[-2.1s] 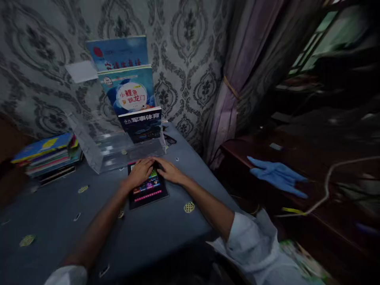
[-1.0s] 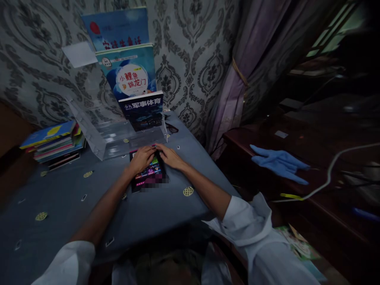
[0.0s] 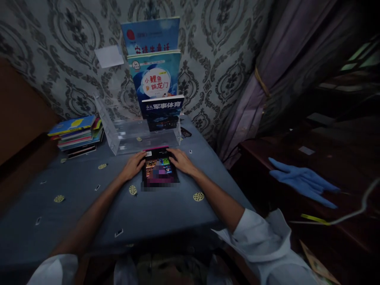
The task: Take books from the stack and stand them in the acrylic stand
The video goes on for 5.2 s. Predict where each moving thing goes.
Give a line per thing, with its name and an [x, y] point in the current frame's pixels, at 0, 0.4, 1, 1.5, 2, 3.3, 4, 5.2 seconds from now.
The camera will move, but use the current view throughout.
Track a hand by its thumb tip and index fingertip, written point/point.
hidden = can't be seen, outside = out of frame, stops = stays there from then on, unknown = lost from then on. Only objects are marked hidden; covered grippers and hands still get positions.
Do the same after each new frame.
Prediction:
pink and black paperback book: [159, 167] [159, 167] [159, 165] [159, 166] [159, 167] [145, 177] stops
left hand: [145, 159]/[148, 153] [143, 177]/[149, 169] [161, 201]/[170, 187] [172, 184]/[178, 178] [152, 161]/[152, 153] [156, 167]/[154, 158] [164, 174]/[162, 169] [165, 172]/[163, 167]
right hand: [170, 158]/[165, 149] [169, 158]/[164, 150] [169, 158]/[164, 151] [170, 158]/[164, 151] [160, 162]/[152, 157] [166, 165]/[161, 164] [172, 159]/[167, 155] [169, 164]/[163, 158]

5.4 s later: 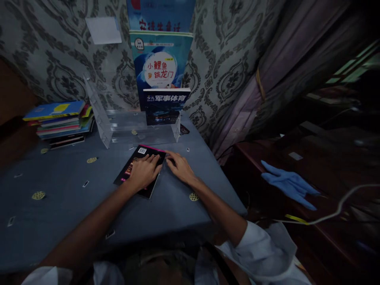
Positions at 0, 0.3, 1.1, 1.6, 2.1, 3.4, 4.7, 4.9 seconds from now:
pink and black paperback book: [142, 169] [147, 165] [149, 163] [149, 163] [149, 164] [151, 163] [149, 166] [148, 168]
left hand: [160, 165]/[158, 156] [159, 160]/[159, 153] [160, 182]/[163, 172] [160, 181]/[164, 173] [158, 174]/[163, 168] [139, 154]/[144, 150] unknown
right hand: [167, 160]/[162, 150] [164, 156]/[159, 149] [161, 158]/[156, 151] [161, 166]/[157, 153] [162, 182]/[158, 156] [156, 152]/[155, 146] [156, 164]/[155, 155] [156, 167]/[159, 150]

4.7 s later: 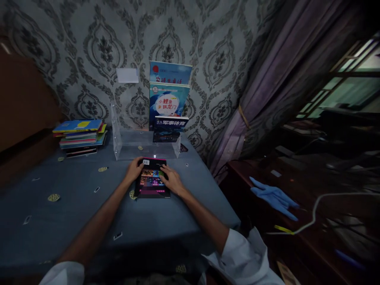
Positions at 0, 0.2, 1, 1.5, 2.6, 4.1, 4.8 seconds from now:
pink and black paperback book: [153, 177] [152, 179] [162, 180] [161, 180] [159, 178] [159, 176] [160, 175]
right hand: [159, 176]/[158, 167] [160, 178]/[162, 163] [178, 182]/[168, 176] [178, 180]/[166, 175] [160, 166]/[157, 160] [171, 162]/[166, 157] [169, 166]/[166, 164]

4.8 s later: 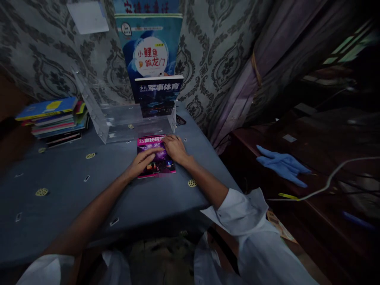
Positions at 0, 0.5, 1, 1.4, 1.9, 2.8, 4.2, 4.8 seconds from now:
left hand: [156, 154]/[163, 150] [144, 145]/[154, 145] [156, 156]/[158, 151] [142, 146]/[145, 143] [157, 142]/[162, 139] [150, 150]/[158, 146] [133, 184]/[145, 178] [137, 176]/[146, 171]
right hand: [165, 144]/[161, 143] [154, 183]/[147, 171] [165, 175]/[159, 171] [166, 175]/[159, 171] [165, 175]/[159, 171] [166, 175]/[160, 170] [175, 182]/[165, 175] [164, 150]/[160, 145]

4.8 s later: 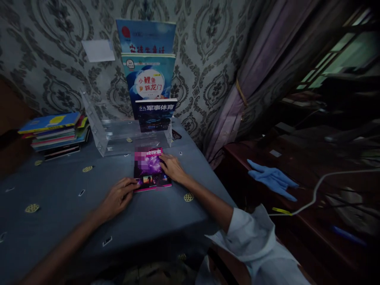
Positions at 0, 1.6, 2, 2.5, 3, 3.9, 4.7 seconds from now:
pink and black paperback book: [151, 168] [153, 152] [157, 101] [155, 116] stops
right hand: [160, 163]/[156, 158] [169, 144]/[166, 139] [174, 96]/[172, 95] [171, 114]/[169, 112] [171, 111]/[168, 109] [171, 107]/[168, 103] [171, 107]/[167, 103]

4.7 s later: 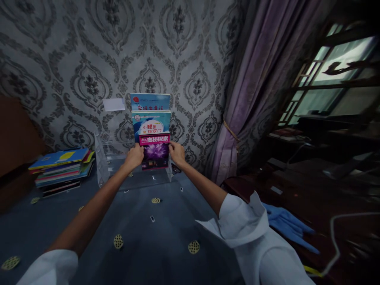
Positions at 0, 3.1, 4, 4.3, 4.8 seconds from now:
blue book with yellow label: [60, 158] [58, 160] [70, 214] [74, 235] [137, 222]
left hand: [142, 147]/[141, 148] [80, 164]/[77, 160] unknown
right hand: [170, 145]/[166, 141] [115, 224]/[114, 226] [115, 223]/[112, 223] [132, 211]/[129, 210] [145, 201]/[142, 195]

